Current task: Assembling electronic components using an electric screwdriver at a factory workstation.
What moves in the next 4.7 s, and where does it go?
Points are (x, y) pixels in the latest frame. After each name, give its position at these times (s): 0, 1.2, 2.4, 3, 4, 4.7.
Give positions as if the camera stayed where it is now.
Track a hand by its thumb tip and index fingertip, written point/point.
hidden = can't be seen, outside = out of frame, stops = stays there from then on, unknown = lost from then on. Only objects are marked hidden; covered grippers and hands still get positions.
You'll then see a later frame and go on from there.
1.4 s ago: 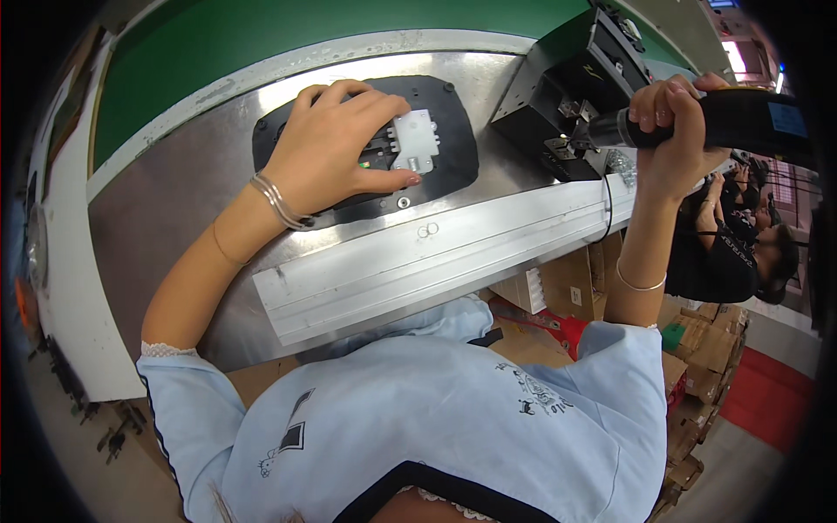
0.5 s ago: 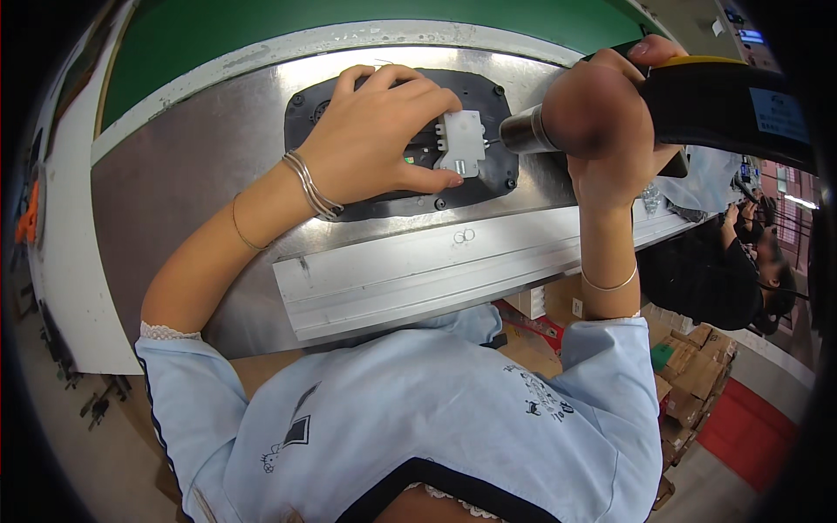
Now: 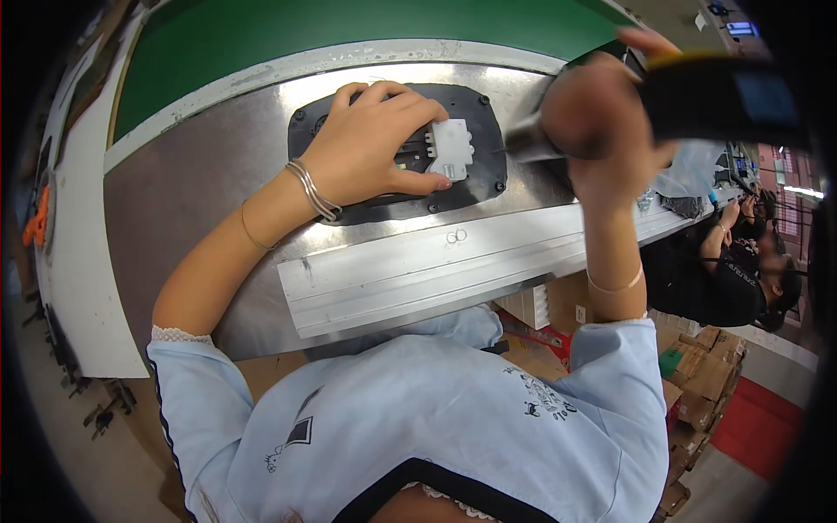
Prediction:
black electric screwdriver with yellow trigger: (660, 105) (626, 67) (729, 171) (674, 119) (588, 63) (570, 65)
black oval panel with white module: (398, 152) (384, 152) (445, 149) (402, 154) (385, 160) (381, 160)
right hand: (602, 76)/(622, 33) (580, 51)/outside (700, 134)/(721, 125) (637, 89)/(648, 42) (511, 14)/outside (490, 19)/(544, 5)

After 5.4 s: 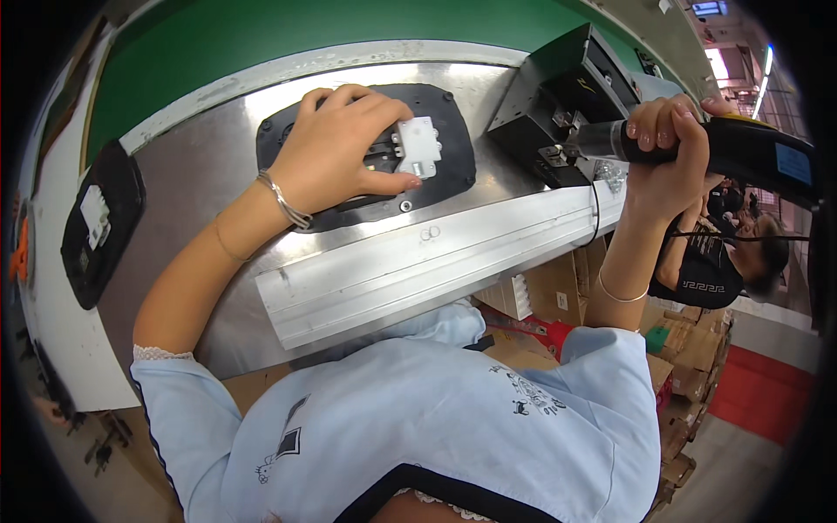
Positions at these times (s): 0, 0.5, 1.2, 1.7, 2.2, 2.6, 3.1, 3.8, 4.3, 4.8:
black electric screwdriver with yellow trigger: (709, 145) (687, 131) (544, 41) (526, 39) (702, 195) (712, 243) (698, 149) (687, 124) (645, 98) (576, 55)
black oval panel with white module: (368, 154) (375, 149) (349, 155) (346, 153) (385, 65) (546, 10) stops
black oval panel with white module: (102, 222) (102, 222) (102, 222) (102, 222) (102, 222) (102, 222) (110, 214) (295, 144) (366, 158) (361, 159)
left hand: (408, 178)/(404, 121) (400, 182)/(397, 122) (418, 180)/(411, 122) (415, 181)/(406, 122) (430, 76)/(423, 33) (356, 63)/(377, 3) (88, 218)/(85, 194) (287, 143)/(278, 88) (411, 188)/(421, 128) (415, 187)/(413, 131)
right hand: (680, 114)/(702, 94) (661, 105)/(678, 81) (463, 30)/outside (433, 52)/(457, 9) (641, 154)/(669, 107) (657, 187)/(690, 165) (658, 114)/(677, 102) (654, 99)/(670, 90) (583, 74)/(601, 45) (511, 41)/(531, 19)

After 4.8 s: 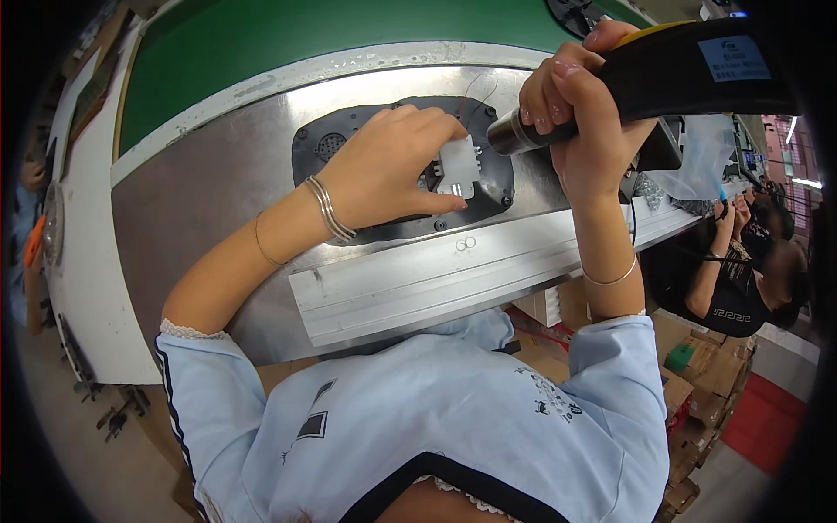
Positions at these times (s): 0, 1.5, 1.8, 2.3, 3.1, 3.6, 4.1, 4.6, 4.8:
black electric screwdriver with yellow trigger: (634, 86) (733, 160) (707, 160) (641, 107) (747, 174) (727, 169) (596, 73) (562, 68) (555, 67)
left hand: (457, 199)/(458, 141) (450, 203)/(458, 136) (453, 200)/(461, 137) (457, 200)/(463, 141) (450, 196)/(456, 135) (451, 196)/(456, 125) (455, 195)/(456, 95) stops
right hand: (566, 64)/(589, 40) (709, 126)/(725, 111) (674, 125)/(681, 80) (572, 88)/(593, 53) (719, 134)/(740, 118) (698, 133)/(712, 104) (506, 28)/(553, 3) (470, 35)/(518, 8) (453, 41)/(511, 11)

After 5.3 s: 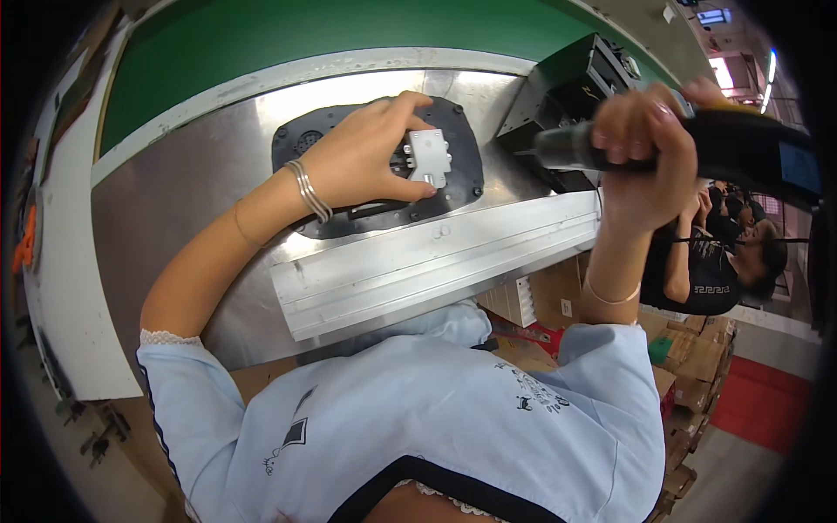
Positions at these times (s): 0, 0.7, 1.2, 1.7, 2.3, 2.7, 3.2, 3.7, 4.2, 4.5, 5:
black electric screwdriver with yellow trigger: (696, 144) (695, 138) (609, 85) (548, 60) (605, 79) (723, 93) (729, 165) (695, 152) (566, 69) (547, 69) (552, 61)
black oval panel with white module: (378, 166) (386, 164) (373, 166) (368, 164) (369, 164) (381, 165) (396, 163) (384, 166) (372, 167) stops
left hand: (428, 188)/(430, 105) (426, 187)/(427, 108) (431, 187)/(434, 106) (433, 190)/(437, 109) (434, 187)/(438, 107) (424, 188)/(431, 110) (422, 189)/(432, 109) (422, 187)/(430, 108) (432, 191)/(436, 113) (433, 191)/(435, 116) (427, 190)/(430, 129)
right hand: (658, 114)/(678, 72) (656, 109)/(672, 86) (544, 72)/(564, 14) (472, 64)/(494, 15) (556, 58)/(577, 1) (682, 52)/(714, 55) (708, 136)/(724, 125) (662, 123)/(674, 93) (507, 60)/(521, 18) (490, 63)/(504, 26) (473, 66)/(490, 14)

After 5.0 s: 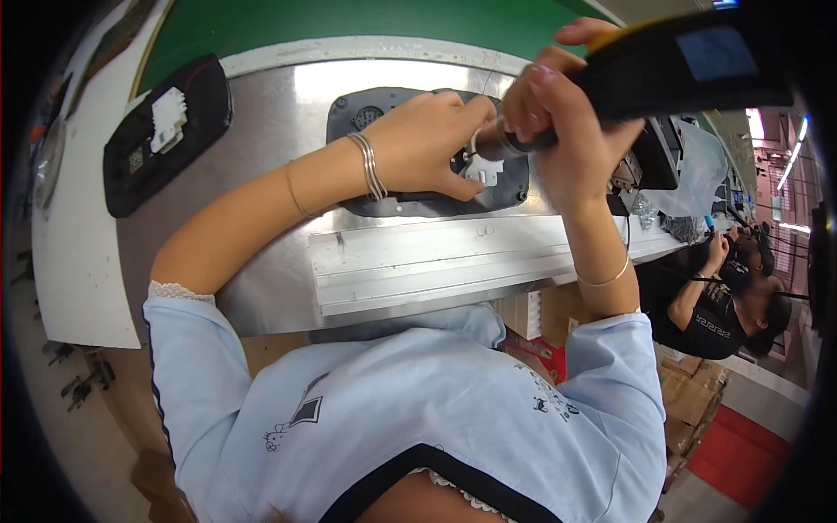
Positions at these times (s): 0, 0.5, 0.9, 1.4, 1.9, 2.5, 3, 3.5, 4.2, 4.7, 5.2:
black electric screwdriver with yellow trigger: (621, 85) (737, 195) (726, 187) (715, 178) (657, 102) (626, 69) (603, 54) (736, 179) (705, 157) (628, 77) (616, 49)
black oval panel with white module: (428, 152) (522, 26) stops
black oval panel with white module: (166, 133) (166, 133) (163, 134) (399, 133) (419, 136) stops
left hand: (469, 186)/(481, 127) (402, 40)/outside (127, 173)/(119, 136) (330, 169)/(331, 112) (450, 162)/(449, 125) (457, 163)/(455, 125) (455, 165)/(453, 127) (447, 164)/(448, 125) (447, 164)/(449, 123) (454, 164)/(454, 127) (455, 165)/(455, 127)
right hand: (551, 74)/(572, 30) (719, 158)/(744, 133) (701, 151)/(718, 142) (697, 152)/(714, 144) (612, 70)/(625, 40) (575, 27)/(601, 21) (550, 22)/(577, 13) (709, 143)/(727, 122) (671, 118)/(684, 82) (572, 36)/(602, 27) (547, 41)/(580, 17)

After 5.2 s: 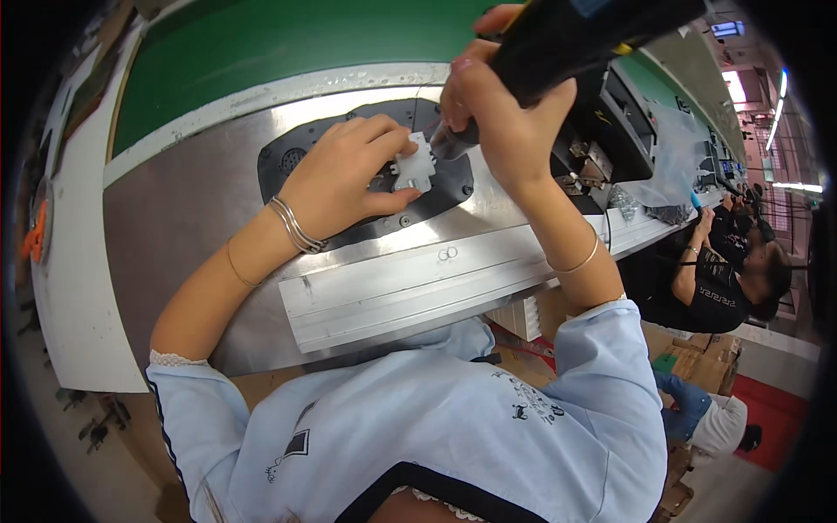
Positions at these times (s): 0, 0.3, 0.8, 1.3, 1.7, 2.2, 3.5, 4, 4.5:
black electric screwdriver with yellow trigger: (549, 50) (705, 176) (702, 172) (607, 97) (501, 50) (484, 48) (711, 181) (698, 173) (534, 73)
left hand: (413, 193)/(408, 154) (407, 190)/(403, 150) (403, 191)/(402, 148) (407, 194)/(404, 114) (414, 194)/(400, 107) (417, 195)/(400, 108) (396, 196)/(389, 110) (400, 191)/(391, 107) (415, 195)/(404, 114)
right hand: (471, 58)/(505, 22) (662, 135)/(686, 106) (672, 141)/(691, 127) (549, 77)/(562, 19) (409, 36)/(458, 1) (392, 37)/(440, 2) (688, 150)/(709, 136) (671, 143)/(683, 100) (430, 42)/(481, 14)

